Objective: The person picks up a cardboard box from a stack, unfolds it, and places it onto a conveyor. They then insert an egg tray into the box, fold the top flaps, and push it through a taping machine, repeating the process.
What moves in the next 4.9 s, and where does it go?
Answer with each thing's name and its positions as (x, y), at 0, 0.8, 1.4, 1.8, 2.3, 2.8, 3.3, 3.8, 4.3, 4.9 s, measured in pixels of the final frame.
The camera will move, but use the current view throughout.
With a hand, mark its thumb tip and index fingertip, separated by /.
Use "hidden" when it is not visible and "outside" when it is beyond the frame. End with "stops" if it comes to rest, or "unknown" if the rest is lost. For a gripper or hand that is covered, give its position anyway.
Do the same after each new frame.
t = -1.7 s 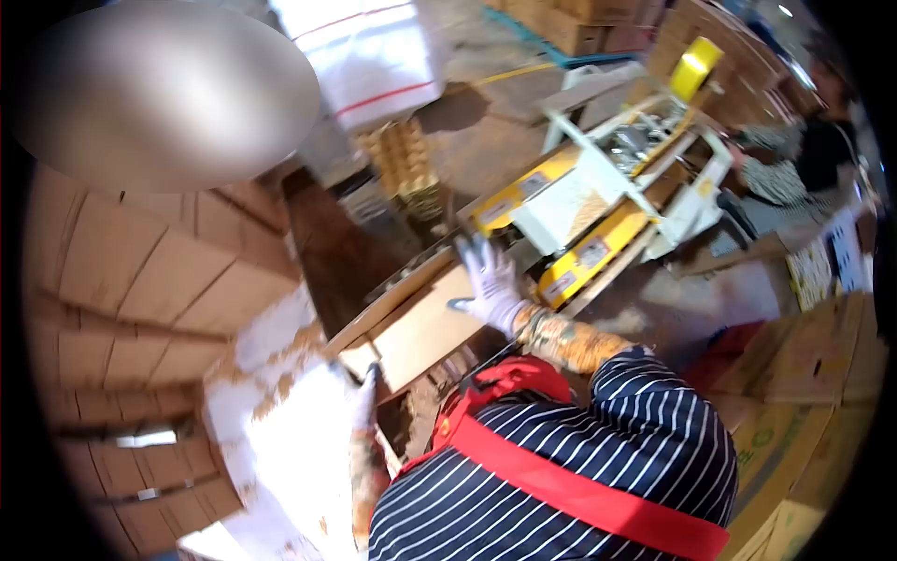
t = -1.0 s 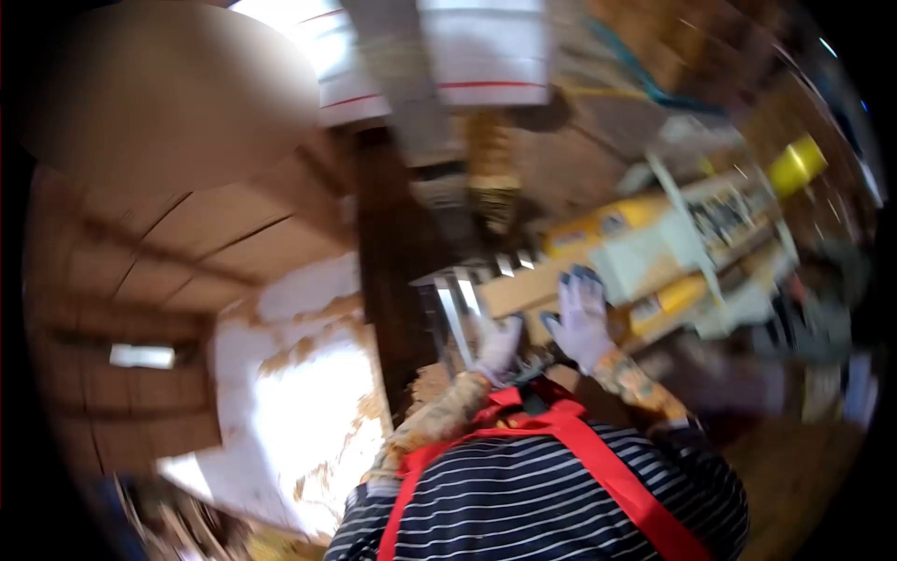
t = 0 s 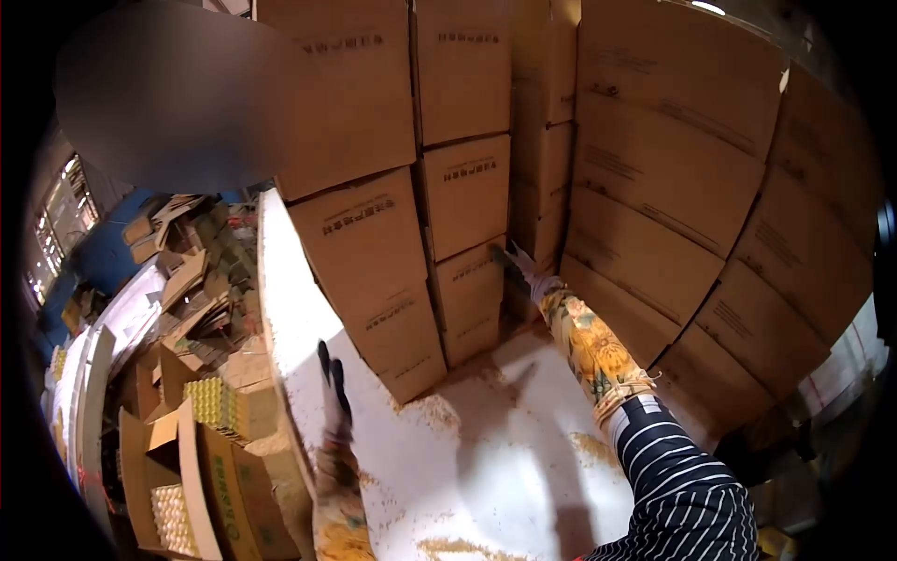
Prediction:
brown cardboard box: (336, 98) (306, 106) (367, 79) (318, 50) (494, 84) (715, 142) (699, 264) (715, 205) (685, 272) (677, 301)
brown cardboard box: (362, 238) (362, 307) (327, 297) (342, 230) stops
brown cardboard box: (392, 330) (411, 381) (390, 375) (380, 371) stops
brown cardboard box: (462, 70) (459, 81) hidden hidden hidden (429, 102) stops
brown cardboard box: (467, 194) (467, 220) hidden hidden hidden (486, 181) stops
brown cardboard box: (469, 280) (474, 303) hidden hidden hidden (485, 291) stops
brown cardboard box: (472, 337) (479, 355) hidden hidden hidden (496, 350) stops
left hand: (323, 365)/(324, 346) (345, 358)/(354, 344) (355, 345)/(340, 338) (388, 167)/(316, 91) (366, 182)/(287, 98) (552, 328)/(562, 323) (512, 453)/(541, 425) (573, 476)/(611, 445) (508, 456)/(528, 418) (552, 439)/(545, 409)
right hand: (489, 246)/(492, 233) (492, 261)/(482, 260) (493, 245)/(491, 239) (316, 2)/outside outside (746, 381)/(751, 359) (648, 527)/(656, 481) (642, 519)/(690, 448) (639, 514)/(648, 484) (624, 402)/(660, 364)

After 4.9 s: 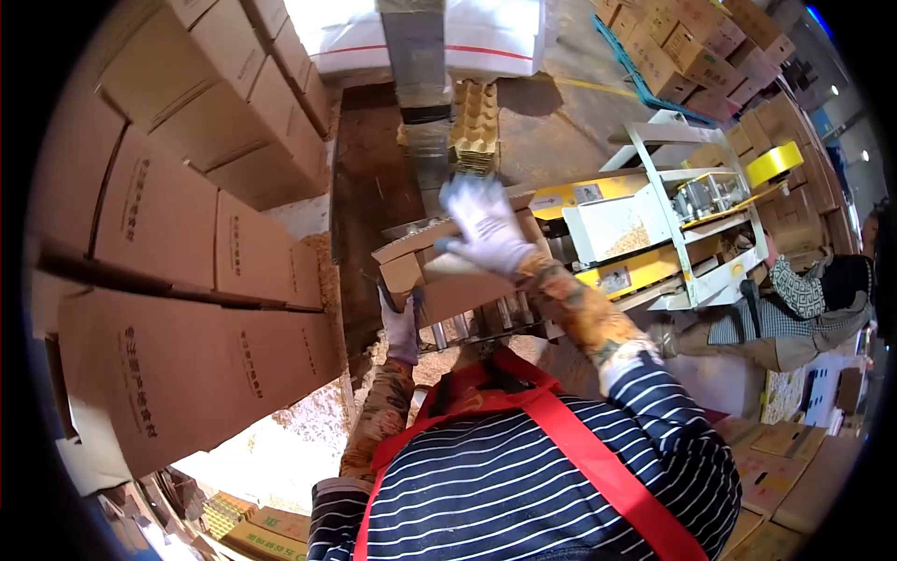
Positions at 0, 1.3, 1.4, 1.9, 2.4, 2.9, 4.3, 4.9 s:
brown cardboard box: (154, 379) (207, 394) (353, 330) (455, 276) (500, 258) (485, 301) hidden hidden
brown cardboard box: (266, 358) (266, 358) (266, 358) (266, 358) (266, 358) (206, 349) (494, 267) (531, 278)
brown cardboard box: (322, 346) (322, 346) (322, 346) (322, 346) (322, 346) (322, 346) (322, 346) (256, 357)
right hand: (444, 248)/(450, 192) outside (647, 423)/(637, 353) (516, 286)/(526, 260) (504, 274)/(523, 232) (240, 454)/(208, 422) (489, 295)/(496, 244) (307, 424)/(286, 408)

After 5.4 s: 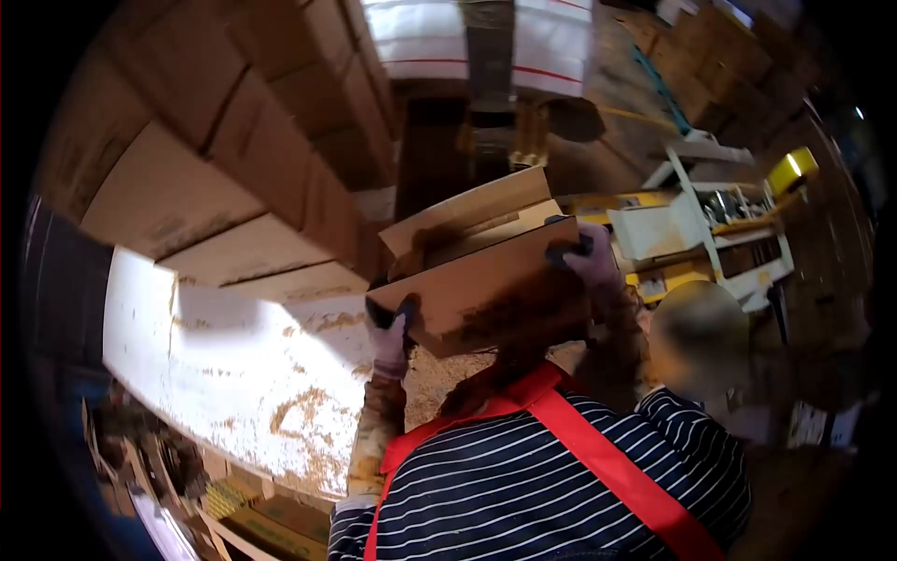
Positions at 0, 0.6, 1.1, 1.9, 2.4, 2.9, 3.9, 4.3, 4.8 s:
brown cardboard box: (484, 273) (532, 260) (568, 229) hidden hidden hidden hidden hidden hidden
brown cardboard box: (126, 98) (126, 98) (126, 98) (209, 10) (490, 210) (495, 260) (497, 261) (551, 255) hidden
brown cardboard box: (210, 175) (210, 175) (210, 175) (210, 175) (210, 175) (210, 175) (210, 175) (210, 175) (193, 183)
left hand: (406, 312)/(381, 293) (462, 309)/(437, 298) (520, 275)/(512, 255) (228, 155)/(122, 178) (432, 242)/(422, 208) (474, 305)/(480, 266) (457, 276)/(433, 263) (508, 259)/(480, 239) (262, 275)/(211, 261)
right hand: (558, 254)/(552, 232) (515, 263)/(525, 214) (562, 241)/(575, 199) unknown

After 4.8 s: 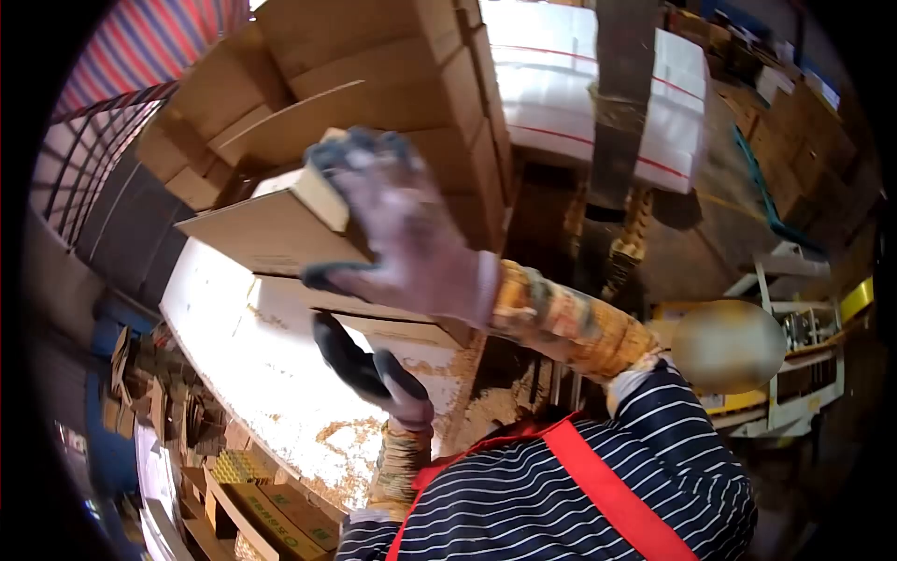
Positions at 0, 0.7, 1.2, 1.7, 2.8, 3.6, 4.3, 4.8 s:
brown cardboard box: (308, 210) (610, 271) (570, 359) (629, 353) hidden hidden hidden hidden
brown cardboard box: (385, 302) (385, 302) (385, 302) (385, 302) (588, 350) (635, 353) hidden hidden
brown cardboard box: (413, 334) (413, 334) (413, 334) (413, 334) (413, 334) (413, 334) (485, 345) (583, 340)
left hand: (380, 349)/(331, 321) (527, 286)/(527, 234) (538, 365)/(521, 343) (613, 344)/(600, 328) (548, 379)/(548, 356) (596, 353)/(595, 342) (410, 321)/(398, 306) (530, 327)/(512, 295)
right hand: (313, 271)/(326, 167) (748, 288)/(731, 271) (622, 333)/(653, 295) (637, 347)/(667, 320) (653, 377)/(657, 363) (627, 351)/(653, 321) (540, 303)/(538, 301) (635, 354)/(655, 326)

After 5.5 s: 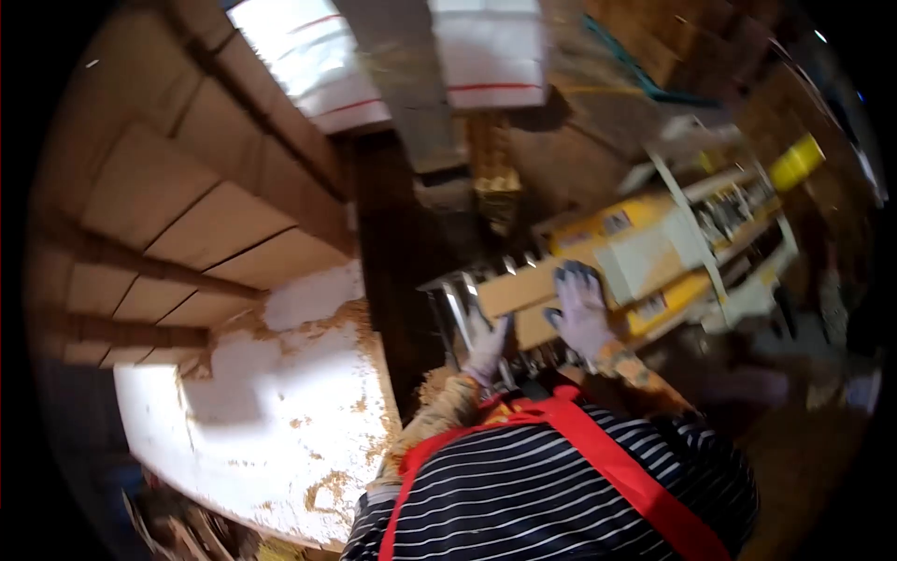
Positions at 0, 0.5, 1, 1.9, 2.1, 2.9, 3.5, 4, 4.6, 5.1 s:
brown cardboard box: hidden (98, 114) (65, 159) hidden hidden (478, 310) (478, 328) (561, 304) hidden hidden
brown cardboard box: (161, 182) (161, 182) (191, 179) (175, 277) (180, 255) (180, 255) (180, 255) (180, 255) (271, 145) (486, 319)
brown cardboard box: (231, 224) (231, 224) (248, 240) (254, 315) (274, 299) stops
brown cardboard box: (287, 255) (287, 255) (287, 273) (308, 348) (324, 329) stops
left hand: (510, 318)/(477, 301) (213, 212)/(178, 195) (208, 231)/(173, 221) (235, 340)/(198, 343) (205, 349)/(191, 349) (392, 317)/(379, 278) (445, 353)/(418, 339) (455, 336)/(425, 302) (204, 381)/(169, 374) (433, 370)/(411, 344)
right hand: (550, 312)/(561, 273) (392, 221)/(385, 216) (329, 198)/(324, 196) unknown

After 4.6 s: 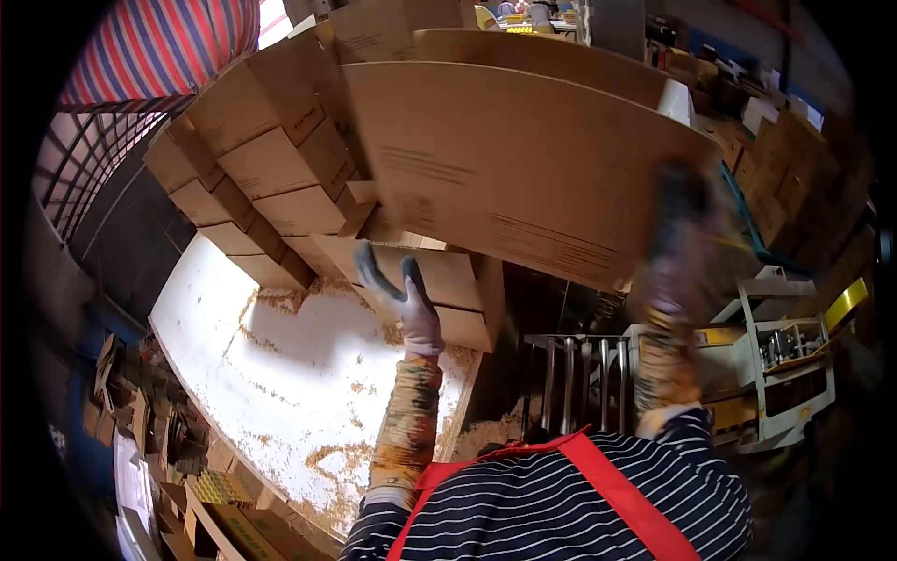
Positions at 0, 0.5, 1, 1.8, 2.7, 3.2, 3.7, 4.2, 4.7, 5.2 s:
brown cardboard box: (526, 161) (576, 373) (614, 379) (747, 352) hidden hidden hidden hidden hidden hidden
brown cardboard box: (406, 266) (406, 266) (406, 266) (567, 243) (605, 383) (621, 377) (665, 374) hidden hidden hidden
brown cardboard box: (451, 325) (451, 325) (451, 325) (451, 325) (451, 325) (451, 325) (439, 282) (589, 351) (615, 371) (660, 351)
left hand: (415, 261)/(368, 245) (526, 388)/(518, 361) (581, 383)/(554, 365) (456, 279)/(427, 255) (560, 378)/(542, 357) (585, 390)/(572, 366) (460, 384)/(463, 375) (527, 372)/(529, 359) (556, 390)/(530, 364) (550, 348)/(543, 332)
right hand: (692, 204)/(685, 169) (627, 394)/(634, 384) (612, 390)/(637, 364) (664, 257)/(661, 230) (604, 387)/(626, 356) (632, 381)/(647, 354) (463, 327)/(469, 307) (626, 377)/(633, 371) (598, 385)/(618, 350) (560, 310)/(557, 292)

